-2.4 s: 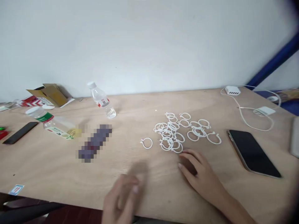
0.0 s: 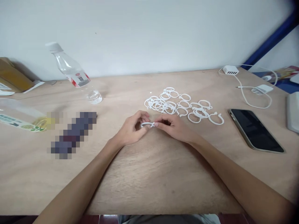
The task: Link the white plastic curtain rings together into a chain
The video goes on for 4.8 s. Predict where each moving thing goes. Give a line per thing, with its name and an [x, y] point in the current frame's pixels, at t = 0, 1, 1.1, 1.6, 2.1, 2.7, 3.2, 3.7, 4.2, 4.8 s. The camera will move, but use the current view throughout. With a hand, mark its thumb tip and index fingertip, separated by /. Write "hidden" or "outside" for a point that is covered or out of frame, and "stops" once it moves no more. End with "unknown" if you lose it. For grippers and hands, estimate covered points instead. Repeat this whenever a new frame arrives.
white plastic curtain ring: [147, 124] [148, 125] [148, 126] [144, 126] [143, 125] [143, 125] [145, 125] [145, 136] stops
white plastic curtain ring: hidden hidden hidden hidden hidden [170, 109] [181, 107] [146, 120] [141, 119] [145, 121]
left hand: [148, 126]/[149, 118] [147, 119]/[142, 131] [147, 119]/[142, 131] [146, 121]/[142, 131] [146, 121]/[141, 131] [146, 121]/[142, 130] [150, 124]/[148, 127] [150, 125]/[149, 118] [145, 120]/[141, 127] [147, 123]/[143, 130]
right hand: [155, 123]/[153, 125] [152, 121]/[156, 132] [152, 122]/[156, 132] [164, 113]/[162, 107] [165, 113]/[164, 110] [166, 112]/[166, 107] [177, 103]/[174, 100] [156, 120]/[150, 118] [158, 114]/[152, 117] [150, 120]/[152, 131]

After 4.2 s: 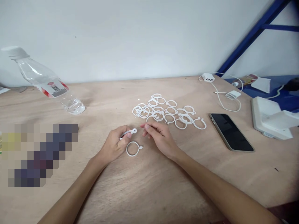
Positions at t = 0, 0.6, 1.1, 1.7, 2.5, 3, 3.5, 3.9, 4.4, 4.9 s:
white plastic curtain ring: [128, 133] [131, 135] [129, 135] [131, 138] [134, 136] [134, 136] [134, 136] hidden hidden hidden
white plastic curtain ring: [151, 121] [151, 121] [153, 121] [142, 126] [135, 133] [133, 135] [133, 137] [134, 134] stops
white plastic curtain ring: hidden hidden hidden hidden [158, 116] [158, 116] [158, 116] [158, 116] [169, 115] [156, 113]
left hand: [132, 132]/[129, 139] [134, 135]/[131, 143] [132, 133]/[130, 141] [135, 136]/[139, 133] [134, 131]/[133, 140] [137, 135]/[131, 143] [137, 135]/[130, 144] [135, 133]/[132, 142] [135, 133]/[136, 138] [135, 132]/[136, 136]
right hand: [146, 125]/[140, 127] [138, 132]/[140, 143] [153, 125]/[153, 127] [145, 133]/[143, 134] [143, 129]/[138, 133] [145, 124]/[141, 133] [141, 131]/[143, 140] [156, 121]/[156, 121] [167, 111]/[166, 113] [159, 116]/[158, 118]

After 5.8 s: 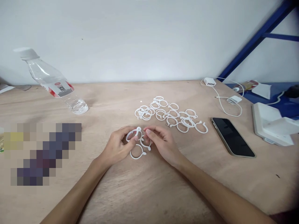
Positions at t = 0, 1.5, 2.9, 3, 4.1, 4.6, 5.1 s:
white plastic curtain ring: [133, 135] [136, 141] hidden hidden hidden hidden hidden
white plastic curtain ring: [173, 114] [170, 114] [135, 138] [135, 139] [132, 138] [135, 140] hidden
white plastic curtain ring: hidden hidden [173, 120] [173, 120] [162, 114] [141, 128] [136, 134]
left hand: [137, 136]/[141, 130] [145, 143]/[145, 132] [137, 135]/[136, 144] [139, 135]/[136, 145] [136, 135]/[135, 142] [142, 141]/[143, 131] [142, 137]/[140, 130]
right hand: [146, 129]/[143, 130] [167, 115]/[164, 112] [142, 131]/[143, 142] [140, 133]/[142, 142] [165, 119]/[167, 125] [149, 131]/[148, 131] [146, 134]/[144, 135]

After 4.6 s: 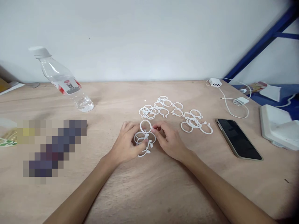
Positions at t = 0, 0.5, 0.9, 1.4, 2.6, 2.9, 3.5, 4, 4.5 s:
white plastic curtain ring: [146, 126] [141, 132] [139, 135] [140, 137] [139, 140] [138, 139] [141, 138] hidden hidden
white plastic curtain ring: [178, 113] [178, 113] [178, 113] [178, 113] [174, 116] [171, 117] [167, 119] [147, 130] [144, 131]
left hand: [146, 140]/[147, 130] [147, 136]/[145, 129] [146, 135]/[141, 139] [145, 136]/[140, 144] [145, 138]/[137, 144] [145, 138]/[138, 143] [146, 140]/[148, 132] [145, 134]/[145, 131] [141, 130]/[139, 141]
right hand: [154, 130]/[153, 130] [151, 133]/[148, 134] [149, 131]/[145, 137] [148, 131]/[146, 139] [172, 118]/[168, 116] [171, 119]/[167, 116] [166, 119]/[164, 118] [153, 125]/[150, 125] [150, 128]/[146, 127]

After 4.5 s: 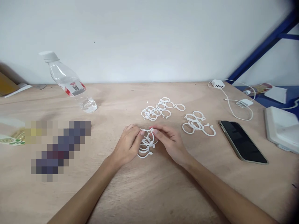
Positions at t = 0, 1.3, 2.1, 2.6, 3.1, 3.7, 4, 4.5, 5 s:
white plastic curtain ring: [147, 133] [144, 134] [143, 139] [143, 139] hidden hidden hidden hidden hidden
white plastic curtain ring: [166, 113] [166, 113] [167, 114] [163, 118] [144, 134] [143, 137] stops
white plastic curtain ring: [188, 128] [188, 128] [188, 128] [188, 128] [188, 128] [188, 128] [188, 128] [188, 128] [176, 127]
left hand: [144, 131]/[142, 142] [147, 134]/[146, 140] [147, 138]/[145, 142] [146, 140]/[150, 135] [149, 138]/[146, 132] [147, 137]/[138, 143] [148, 138]/[138, 144] [146, 136]/[141, 143] [149, 138]/[142, 142]
right hand: [153, 129]/[148, 128] [151, 133]/[148, 127] [166, 122]/[165, 114] [166, 122]/[163, 121] [154, 136]/[149, 133] [151, 133]/[148, 139] [151, 134]/[151, 141] [184, 128]/[182, 124] [175, 127]/[171, 124]

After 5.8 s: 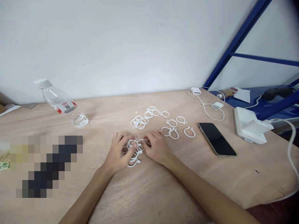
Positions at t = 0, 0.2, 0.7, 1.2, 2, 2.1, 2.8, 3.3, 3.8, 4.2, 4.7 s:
white plastic curtain ring: [132, 144] [128, 146] [126, 144] hidden hidden hidden hidden hidden hidden hidden hidden
white plastic curtain ring: [166, 131] [166, 131] [152, 136] [132, 143] [133, 146] [132, 144] [131, 149] [130, 147] hidden hidden hidden
white plastic curtain ring: hidden hidden [164, 131] [164, 131] [164, 131] [164, 131] [164, 131] [165, 131] [135, 137] [132, 141] [135, 143]
left hand: [135, 144]/[136, 140] [132, 140]/[133, 139] [129, 139]/[131, 140] [135, 147]/[135, 142] [138, 149]/[137, 141] [136, 148]/[135, 140] [133, 147]/[130, 155] [135, 146]/[133, 145] [133, 144]/[138, 140] [134, 145]/[136, 141] [137, 148]/[136, 139]
right hand: [145, 141]/[145, 141] [146, 142]/[143, 139] [154, 141]/[146, 136] [136, 152]/[133, 151] [138, 140]/[134, 143] [137, 141]/[133, 141] [136, 144]/[134, 150] [162, 131]/[163, 134] [140, 145]/[138, 148] [136, 149]/[134, 154] [140, 137]/[140, 148]

